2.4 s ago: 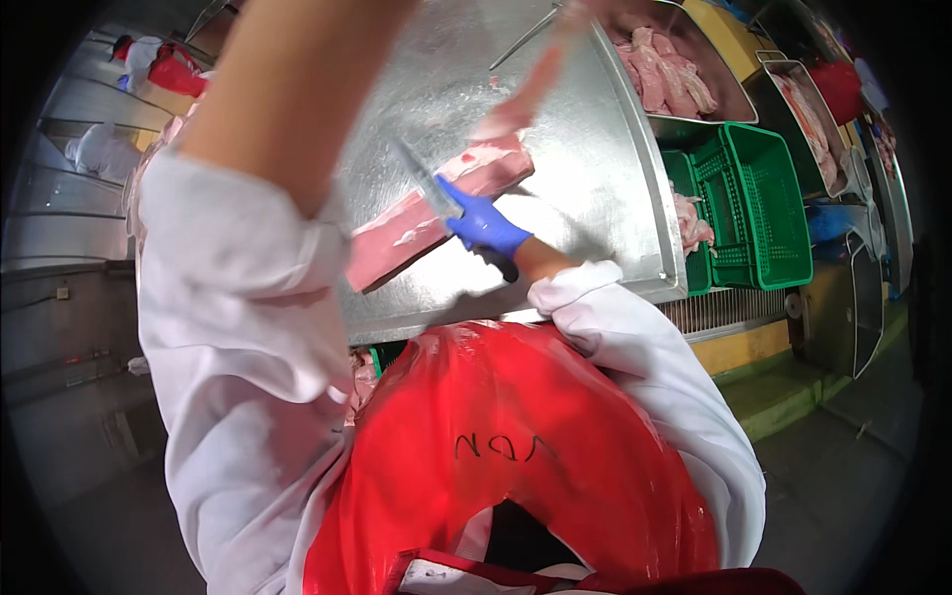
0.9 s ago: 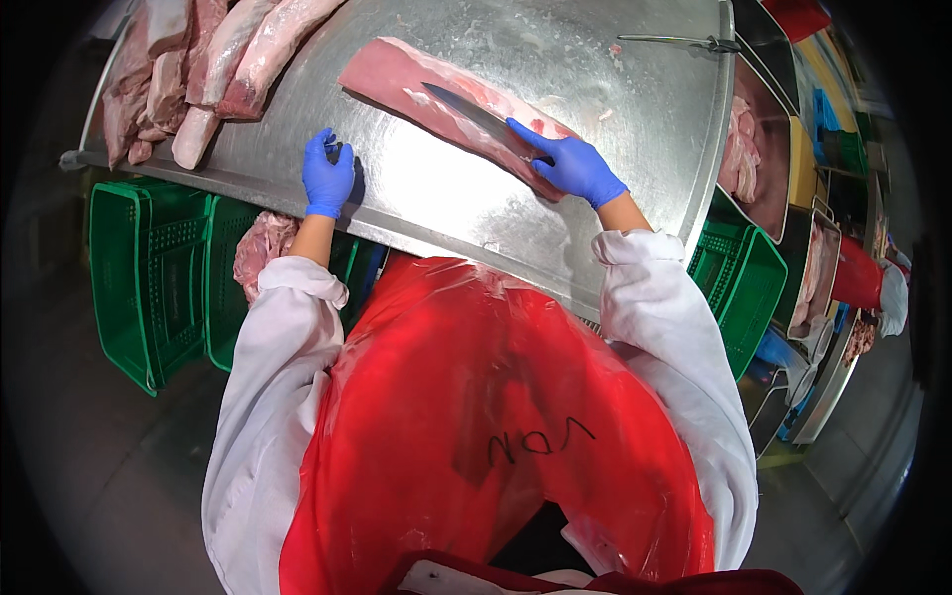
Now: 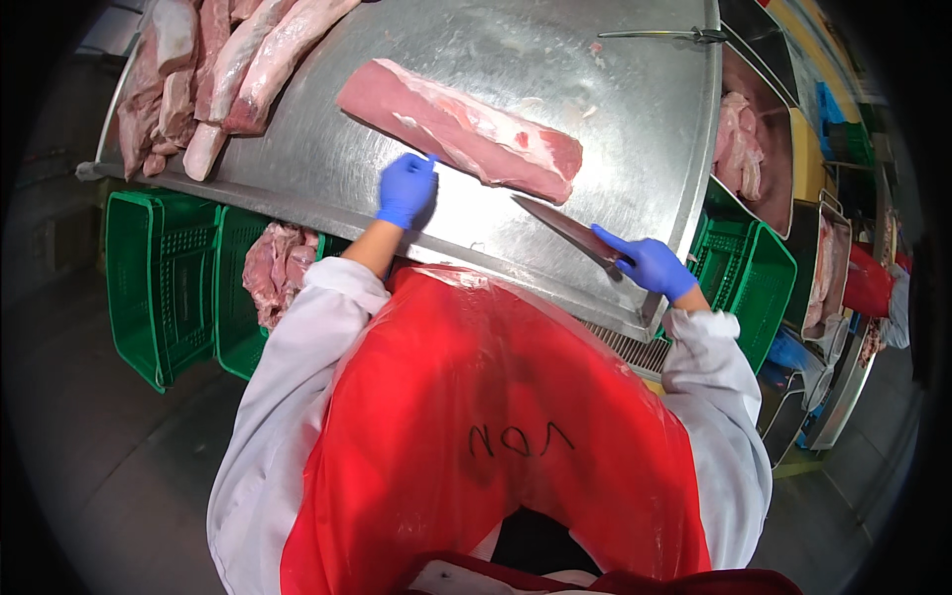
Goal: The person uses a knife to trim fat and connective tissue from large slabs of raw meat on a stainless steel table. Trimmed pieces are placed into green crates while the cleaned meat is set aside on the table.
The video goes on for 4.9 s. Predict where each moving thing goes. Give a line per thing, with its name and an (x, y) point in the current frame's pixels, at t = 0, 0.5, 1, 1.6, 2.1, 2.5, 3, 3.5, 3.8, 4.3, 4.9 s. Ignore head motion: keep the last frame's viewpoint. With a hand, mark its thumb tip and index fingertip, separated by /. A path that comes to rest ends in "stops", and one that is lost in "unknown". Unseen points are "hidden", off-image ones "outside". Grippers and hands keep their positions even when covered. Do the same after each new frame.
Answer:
large knife with black handle: (588, 241) (502, 152) (465, 140) (461, 166) (403, 159) (573, 185) (585, 195) (584, 187) (584, 187) (557, 198) (629, 285)
long pork loin slab: (458, 131) (458, 131) (458, 131) (458, 131) (458, 131) (458, 131) (468, 154) (479, 175) (477, 175) (468, 175) (487, 179)
thin strip of meat trimming: hidden hidden hidden (430, 138) (304, 186) hidden hidden hidden hidden hidden hidden
left hand: (435, 160)/(425, 172) (466, 172)/(462, 181) (470, 167)/(467, 177) (468, 159)/(471, 168) (294, 212)/(313, 183) (303, 171)/(296, 153) (381, 121)/(372, 105) (468, 165)/(473, 153) (468, 164)/(475, 151) (466, 164)/(474, 151) (523, 149)/(509, 135)
right hand: (620, 260)/(599, 224) (513, 183)/(516, 142) (477, 183)/(477, 136) (453, 217)/(461, 196) (406, 197)/(417, 152) (564, 196)/(598, 168) (573, 205)/(610, 180) (570, 191)/(603, 170) (570, 188)/(605, 171) (541, 203)/(579, 180) (611, 306)/(647, 271)

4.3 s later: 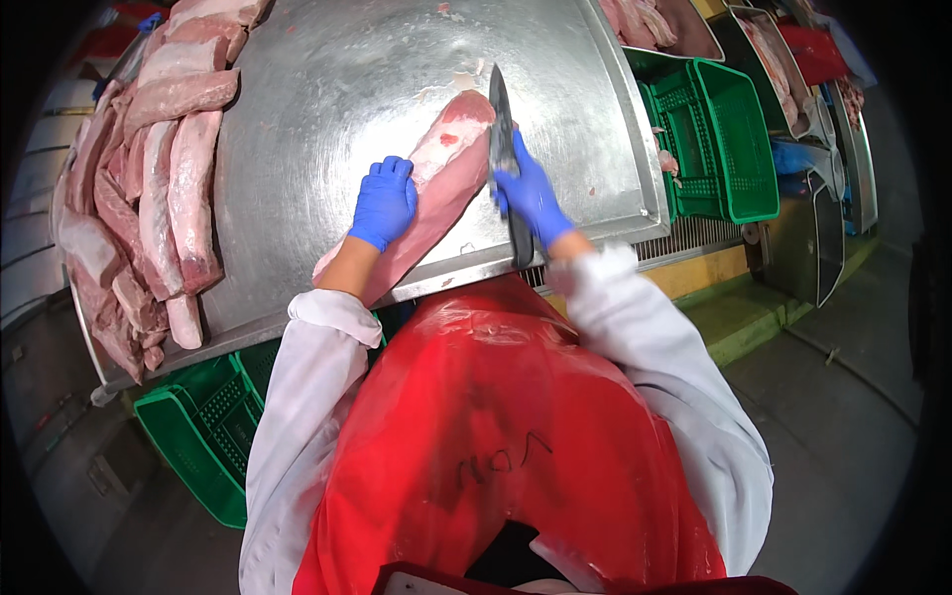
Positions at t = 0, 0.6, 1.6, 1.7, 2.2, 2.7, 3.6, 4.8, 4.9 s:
large knife with black handle: (507, 161) (621, 198) (473, 119) (480, 133) (513, 181) (467, 176) (435, 187) (415, 244) (417, 241)
long pork loin slab: (419, 190) (442, 182) (426, 187) (422, 185) (391, 191) stops
long strip of fatty trimming: hidden hidden (456, 108) (454, 102) (427, 116) (416, 119) (376, 115) (235, 199) (237, 198)
left hand: (409, 184)/(409, 168) (448, 139)/(428, 134) (454, 109)/(437, 123) (451, 104)/(435, 117) (428, 82)/(415, 93) (421, 73)/(411, 84) (357, 61)/(353, 71) (153, 165)/(159, 162) (146, 175)/(153, 172)
right hand: (497, 175)/(516, 132) (617, 228)/(629, 176) (479, 137)/(469, 95) (491, 160)/(475, 119) (523, 191)/(494, 150) (469, 183)/(446, 141) (454, 203)/(426, 164) (438, 253)/(400, 221) (442, 253)/(403, 218)

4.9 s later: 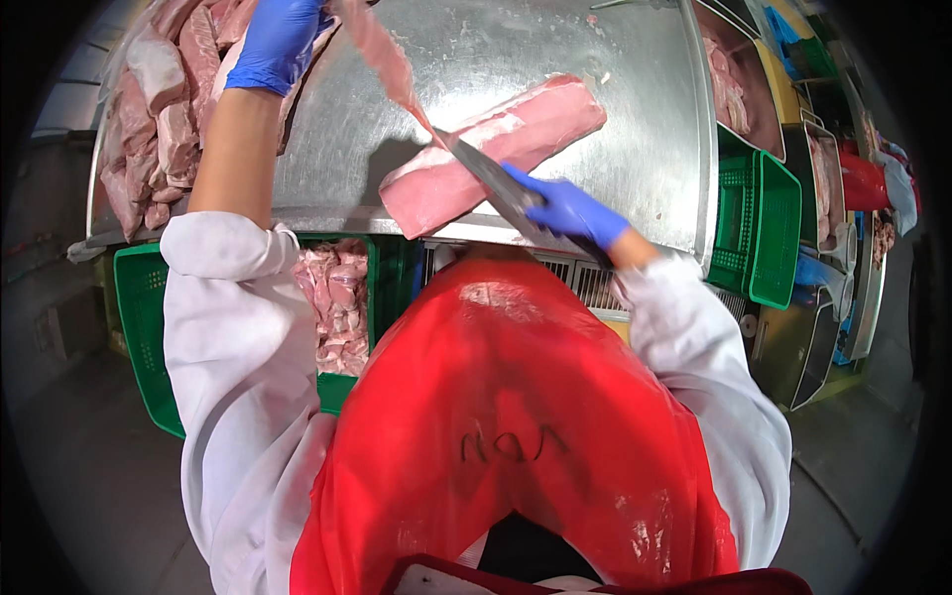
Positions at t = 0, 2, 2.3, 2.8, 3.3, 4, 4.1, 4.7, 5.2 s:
large knife with black handle: (509, 190) (716, 205) (640, 216) (602, 186) (639, 207) (695, 98) (760, 108) (740, 253) (728, 241)
honing steel with black handle: (650, 16) (650, 16) (650, 16) (650, 16) (650, 16) (650, 16) (650, 16) (664, 3) (650, 111)
long strip of fatty trimming: (387, 59) (663, 132) (656, 151) (659, 154) (671, 153) (673, 116) (720, 149) hidden hidden
small meat scrap: hidden hidden hidden (590, 186) (388, 109) hidden hidden hidden hidden
left hand: outside (544, 136)/(543, 121) (572, 192)/(558, 174) (595, 214)/(586, 211) (397, 133)/(389, 120) (327, 236)/(298, 224) (385, 168)/(361, 145) (608, 34)/(603, 30) (597, 85)/(591, 81)
right hand: (528, 210)/(503, 166) (699, 217)/(727, 192) (654, 252)/(656, 209) (625, 217)/(610, 178) (654, 230)/(647, 190) (688, 104)/(705, 86) (747, 128)/(764, 108) (731, 279)/(751, 253) (713, 263)/(723, 247)

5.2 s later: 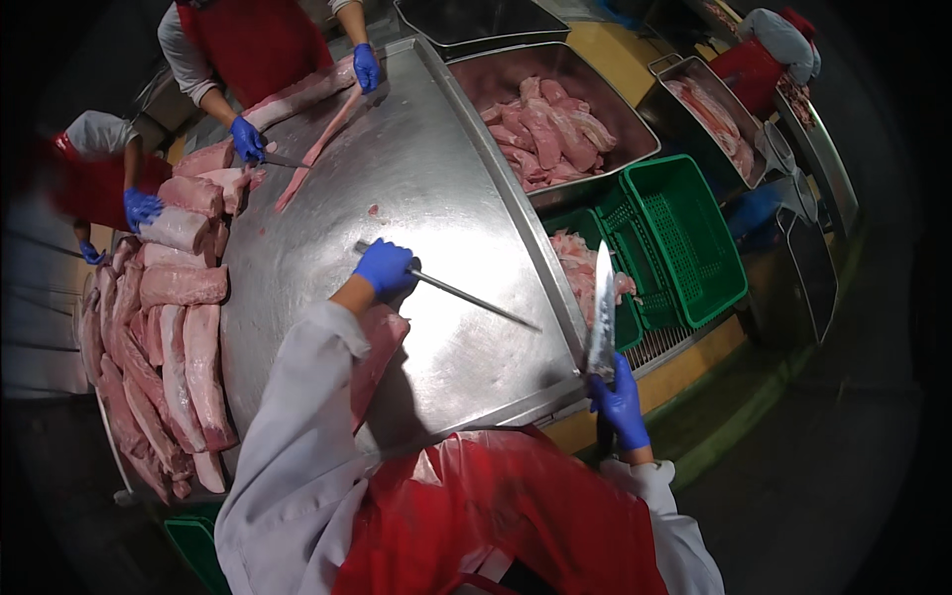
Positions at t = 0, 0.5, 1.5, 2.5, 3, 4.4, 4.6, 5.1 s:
large knife with black handle: (602, 342) (517, 414) (528, 275) (630, 326) (353, 354) (360, 377) (358, 389) (367, 446)
long pork loin slab: (378, 354) (378, 354) (378, 354) (378, 354) (334, 409) (350, 390) (351, 387) (348, 394)
honing steel with black handle: (449, 287) (473, 363) (431, 427) (484, 225) stops
left hand: (409, 277)/(403, 274) (439, 414)/(426, 413) (408, 433)/(400, 426) (504, 270)/(492, 262) (282, 450)/(269, 451) (326, 366)/(322, 366) (327, 361)/(325, 362) (312, 363)/(311, 367)
right hand: (592, 379)/(601, 350) (525, 418)/(512, 379) (553, 315)/(555, 317) (623, 352)/(620, 356) (359, 358)/(336, 324) (365, 390)/(360, 350) (355, 396)/(345, 358) (367, 455)/(356, 415)

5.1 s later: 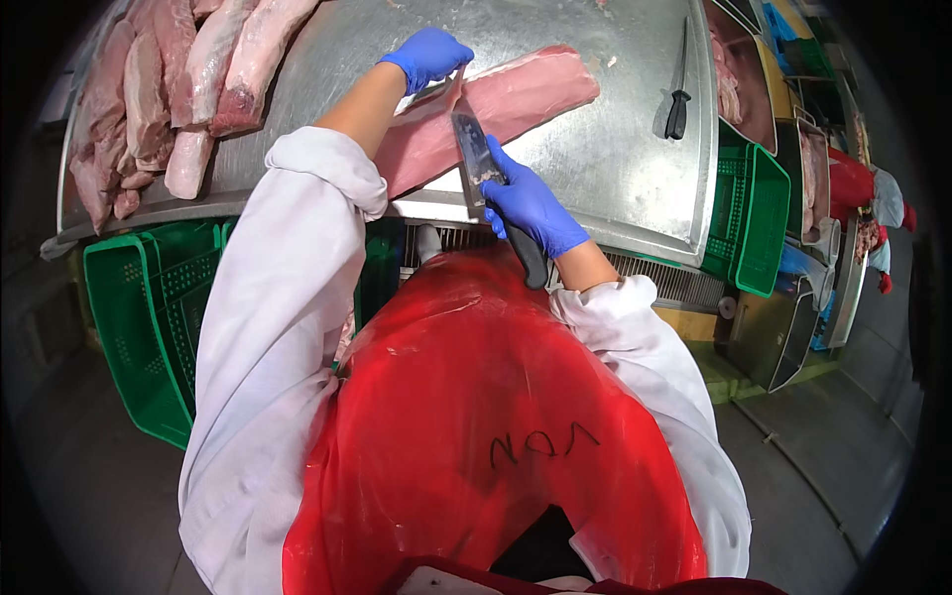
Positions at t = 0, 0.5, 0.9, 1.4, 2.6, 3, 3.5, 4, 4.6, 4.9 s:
large knife with black handle: (485, 181) (441, 156) (375, 199) (621, 157) (573, 76) (576, 110) (572, 147) (522, 126) (523, 121) (550, 158)
long pork loin slab: (479, 119) (479, 119) (479, 119) (487, 115) (499, 119) (493, 127) stops
short strip of meat trimming: (455, 85) (429, 61) (251, 145) hidden hidden hidden hidden hidden hidden hidden
wide strip of meat trimming: hidden hidden hidden hidden (548, 37) (553, 32) (545, 40) (528, 21) (184, 265) hidden
left hand: (470, 61)/(455, 68) (431, 47)/(430, 59) (217, 145)/(234, 132) (409, 148)/(385, 125) (548, 44)/(539, 48) (557, 30)/(545, 35) (556, 11)/(551, 16) outside (74, 330)/(73, 291) (250, 254)/(229, 242)
right hand: (487, 190)/(489, 142) (443, 164)/(449, 118) (376, 205)/(367, 162) (612, 171)/(638, 139) (574, 84)/(576, 55) (575, 106)/(567, 73) (573, 141)/(560, 103) (527, 132)/(519, 87) (525, 130)/(516, 87) (554, 168)/(538, 134)

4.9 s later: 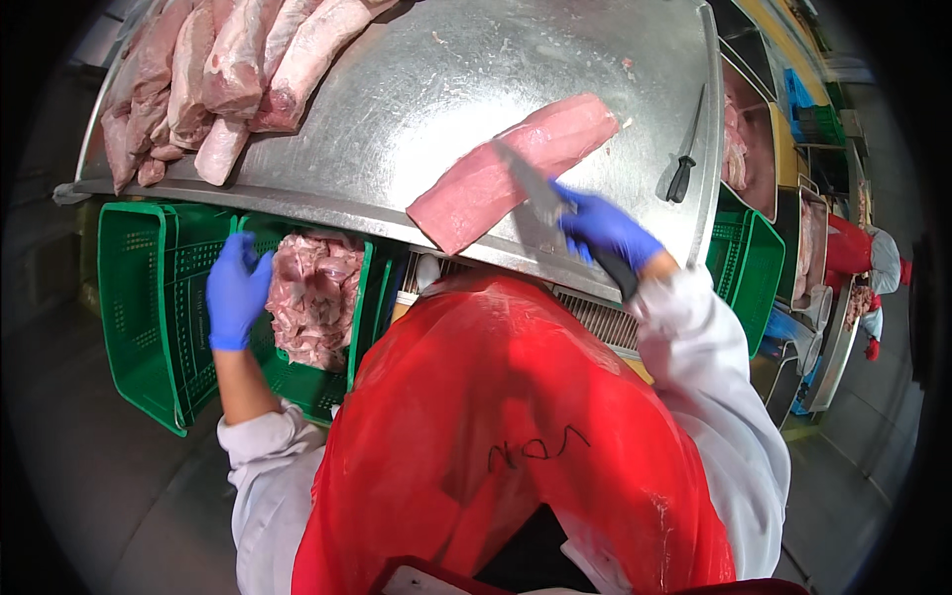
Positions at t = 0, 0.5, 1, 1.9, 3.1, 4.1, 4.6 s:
large knife with black handle: (555, 208) (575, 139) (593, 281) (549, 254) (549, 215) (543, 119) (593, 239)
long pork loin slab: (509, 170) (538, 177) (556, 168) (556, 168) (556, 168) (543, 147) (569, 124)
left hand: (268, 253)/(249, 238) (505, 265)/(504, 250) (442, 165)/(434, 160) (513, 161)/(510, 162) (509, 188)/(512, 186) (524, 214)/(507, 155) (477, 127)/(465, 117)
right hand: (557, 218)/(547, 184) (572, 145)/(576, 111) (601, 302)/(597, 254) (557, 267)/(559, 221) (557, 236)/(553, 193) (558, 140)/(551, 100) (608, 267)/(608, 226)

